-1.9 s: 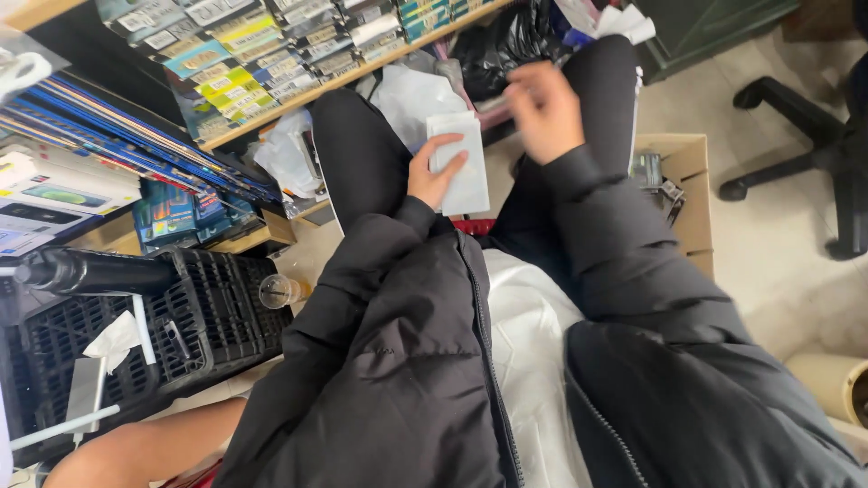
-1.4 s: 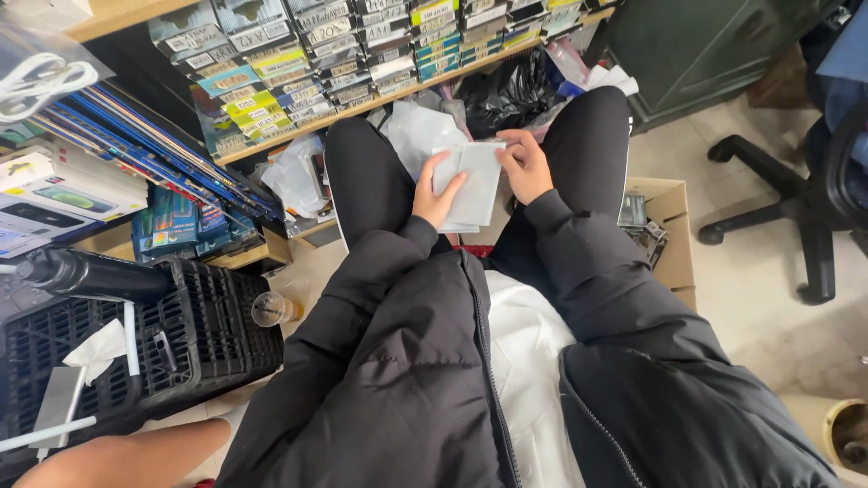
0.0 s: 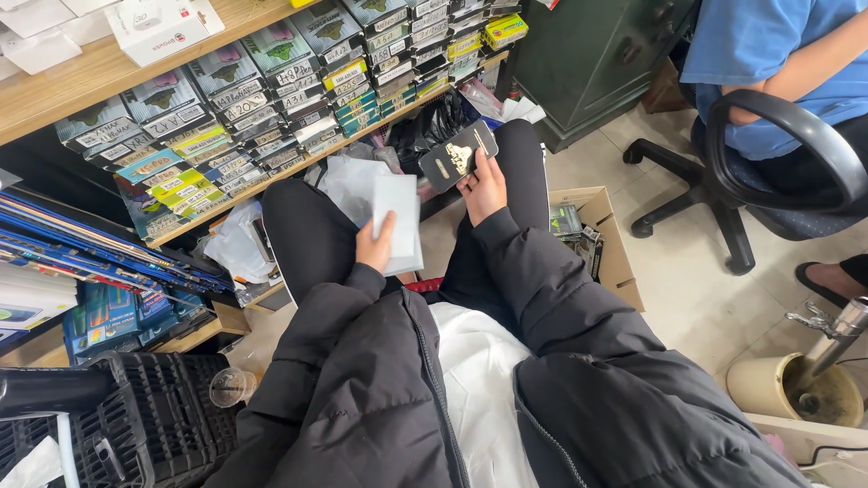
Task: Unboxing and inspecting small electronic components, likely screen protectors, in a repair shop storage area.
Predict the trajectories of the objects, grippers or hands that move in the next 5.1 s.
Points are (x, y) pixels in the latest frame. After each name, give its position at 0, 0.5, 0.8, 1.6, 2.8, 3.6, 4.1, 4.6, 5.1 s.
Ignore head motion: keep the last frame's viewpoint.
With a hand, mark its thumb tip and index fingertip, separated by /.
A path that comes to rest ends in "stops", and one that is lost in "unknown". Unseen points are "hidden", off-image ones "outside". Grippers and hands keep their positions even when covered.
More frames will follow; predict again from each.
white translucent sleeve: (395, 217) (387, 207) (378, 206) (380, 200) (379, 200) (384, 201) (392, 202) (389, 202) (379, 200)
black screen protector with gold logo: (458, 156) (422, 193) (407, 187) (410, 184) (408, 183) (413, 186) (421, 194) (420, 191) (409, 184)
right hand: (474, 151)/(465, 151) (432, 176)/(441, 155) (406, 210)/(393, 190) (398, 227)/(384, 208) (405, 210)/(394, 189) (401, 225)/(388, 194) (415, 190)/(418, 153) (419, 186)/(414, 162) (402, 227)/(389, 224)

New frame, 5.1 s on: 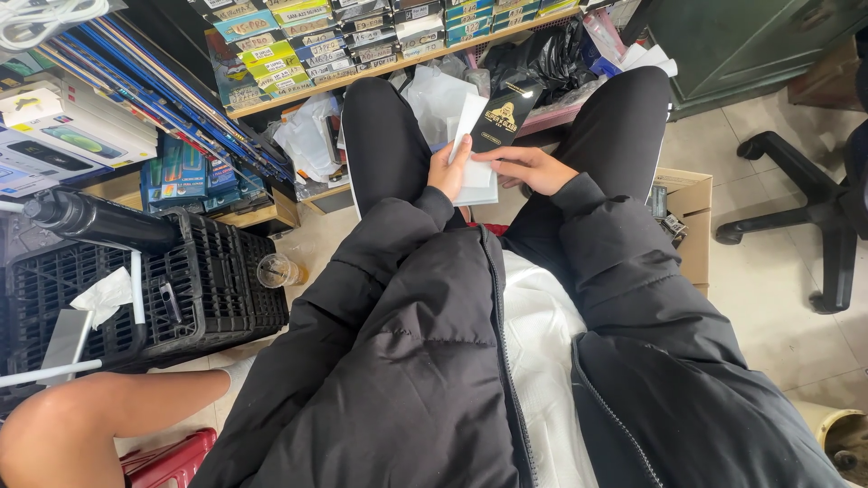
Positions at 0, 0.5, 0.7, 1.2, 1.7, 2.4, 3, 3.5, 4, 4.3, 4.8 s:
white translucent sleeve: (467, 126) (475, 129) (469, 127) (468, 126) (460, 124) (481, 132) (484, 133) (464, 126) (476, 125) (472, 126) (459, 122)
black screen protector with gold logo: (503, 117) (513, 123) (505, 118) (504, 118) (494, 112) (519, 129) (522, 132) (500, 115) (515, 117) (509, 116) (493, 108)
left hand: (470, 138)/(476, 153) (480, 136)/(487, 151) (470, 137)/(477, 151) (470, 136)/(478, 143) (464, 135)/(471, 142) (487, 140)/(493, 146) (486, 141)/(495, 145) (466, 137)/(477, 148) (475, 139)/(486, 139) (471, 138)/(480, 135) (463, 134)/(469, 136)
right hand: (489, 162)/(475, 155) (527, 118)/(544, 81) (506, 133)/(504, 103) (514, 125)/(505, 113) (497, 143)/(486, 130) (520, 117)/(545, 76) (524, 116)/(527, 88) (494, 158)/(474, 151) (543, 107)/(561, 73) (525, 117)/(546, 75) (494, 153)/(480, 150)

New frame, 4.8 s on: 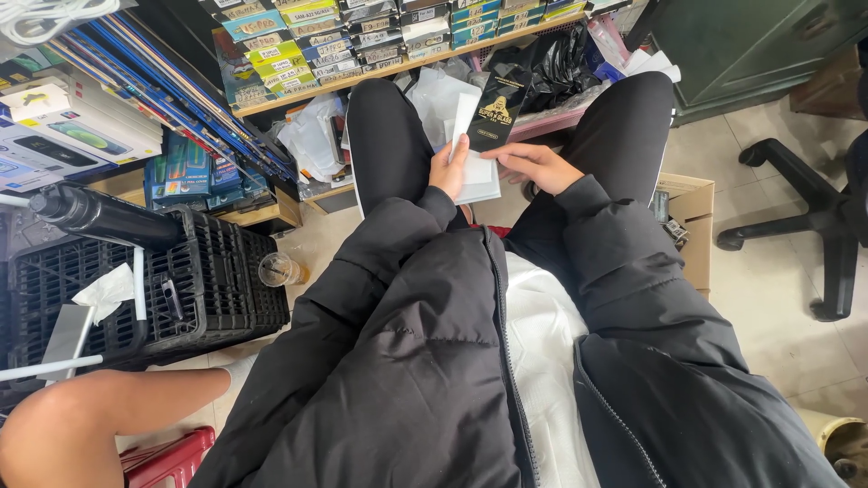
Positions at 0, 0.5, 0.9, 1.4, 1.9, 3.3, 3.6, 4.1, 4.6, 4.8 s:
white translucent sleeve: (462, 125) (484, 133) (478, 131) (479, 132) (486, 134) (483, 133) (477, 132) (487, 135) (488, 135) (480, 132)
black screen protector with gold logo: (496, 111) (522, 131) (515, 124) (515, 126) (523, 132) (520, 128) (512, 123) (525, 133) (524, 132) (516, 126)
left hand: (466, 137)/(472, 139) (488, 141)/(496, 148) (481, 141)/(489, 149) (482, 142)/(490, 150) (487, 142)/(495, 153) (486, 141)/(493, 147) (480, 140)/(488, 146) (486, 145)/(496, 149) (492, 142)/(499, 150) (480, 141)/(488, 148)
right hand: (498, 156)/(484, 153) (525, 124)/(543, 84) (503, 147)/(492, 128) (498, 157)/(493, 124) (527, 123)/(544, 84) (534, 118)/(548, 82) (494, 162)/(482, 138) (522, 129)/(528, 96) (533, 118)/(543, 86) (518, 130)/(522, 98)

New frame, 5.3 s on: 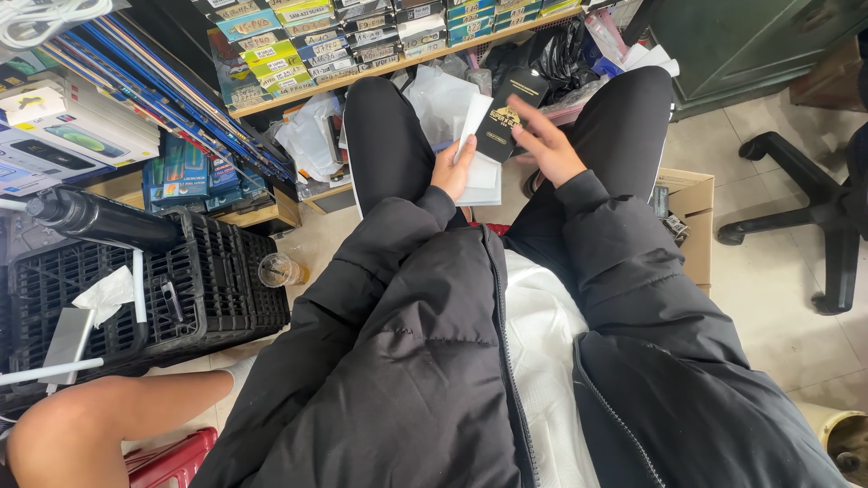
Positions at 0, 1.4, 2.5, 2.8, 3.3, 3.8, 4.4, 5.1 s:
stack of white sleeves: (481, 178) (482, 179) (475, 170) (472, 162) (475, 154) (476, 156) (474, 152) (482, 172)
white translucent sleeve: (472, 126) (469, 127) (492, 174) (491, 173) (496, 177) (494, 178) (500, 164) (664, 245)
black screen protector with gold logo: (509, 117) (506, 115) (517, 131) (555, 103) (539, 103) (520, 124) (500, 162) hidden
left hand: (474, 135)/(483, 137) (476, 135)/(485, 142) (494, 141)/(499, 144) (491, 146)/(494, 144) (494, 150)/(502, 154) (501, 149)/(504, 150) (484, 141)/(495, 146) (481, 149)/(499, 155)
right hand: (512, 127)/(510, 101) (490, 164)/(476, 138) (519, 127)/(516, 116) (556, 101)/(560, 88) (545, 106)/(544, 94) (526, 122)/(547, 83) (523, 132)/(528, 119) (701, 242)/(707, 243)

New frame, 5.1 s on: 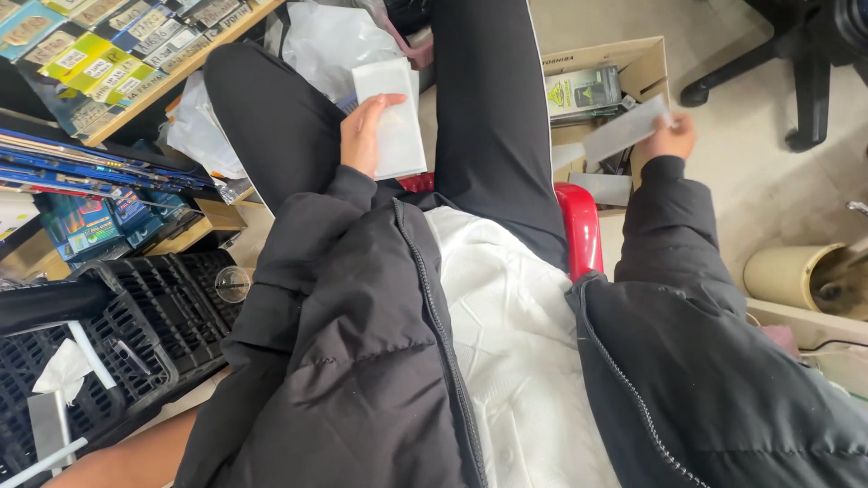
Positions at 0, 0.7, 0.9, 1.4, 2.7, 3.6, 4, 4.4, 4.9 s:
stack of white sleeves: (393, 125) (394, 125) (393, 124) (400, 118) (393, 122) (385, 128) (404, 143) (399, 135) (394, 133)
white translucent sleeve: (625, 130) (599, 188) (598, 187) hidden hidden hidden hidden hidden hidden
white translucent sleeve: (388, 119) (389, 119) (387, 118) (393, 114) (412, 121) (395, 104) (383, 88) (370, 83) (358, 81)
black screen protector with gold logo: hidden hidden hidden hidden hidden (460, 6) (425, 55) (408, 45) (396, 45)
left hand: (382, 98)/(405, 98) (381, 97)/(403, 99) (381, 97)/(403, 100) (393, 112)/(406, 100) (414, 106)/(420, 105) (390, 90)/(401, 101) (396, 100)/(409, 93) (385, 90)/(394, 113) (376, 86)/(388, 108)
right hand: (663, 116)/(670, 115) (615, 198)/(619, 188) (611, 189)/(624, 182) outside (426, 57)/(425, 64) outside (445, 23)/(450, 3) (392, 98)/(374, 70) (400, 82)/(384, 38)

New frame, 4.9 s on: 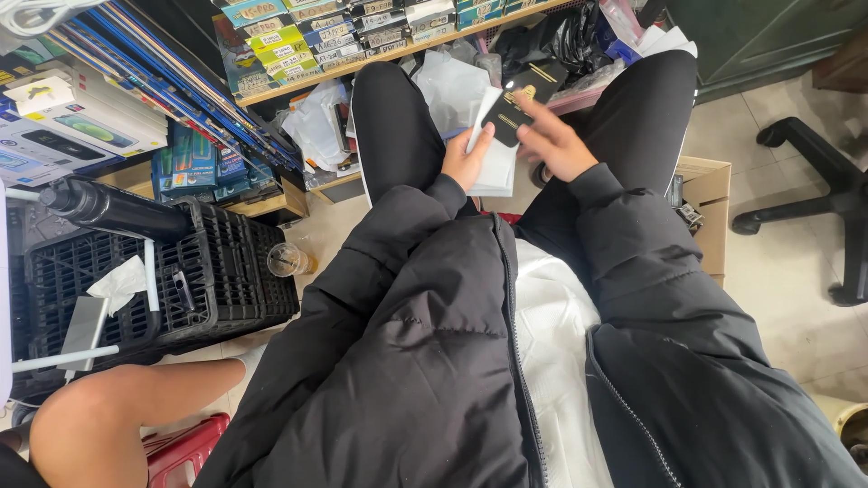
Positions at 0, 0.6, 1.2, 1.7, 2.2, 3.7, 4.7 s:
white translucent sleeve: (481, 118) (490, 121) (498, 125) (491, 123) (493, 124) (479, 117) (498, 125)
black screen protector with gold logo: (522, 100) (531, 109) (540, 114) (536, 109) (536, 110) (519, 98) (539, 118)
left hand: (496, 125)/(495, 146) (496, 129)/(507, 134) (502, 133)/(514, 135) (502, 131)/(503, 152) (504, 128)/(505, 149) (491, 122)/(498, 136) (501, 134)/(514, 140)
right hand: (521, 126)/(521, 91) (546, 105)/(570, 63) (549, 104)/(578, 60) (517, 133)/(514, 101) (512, 140)/(503, 112) (529, 123)/(514, 114) (544, 108)/(558, 72)

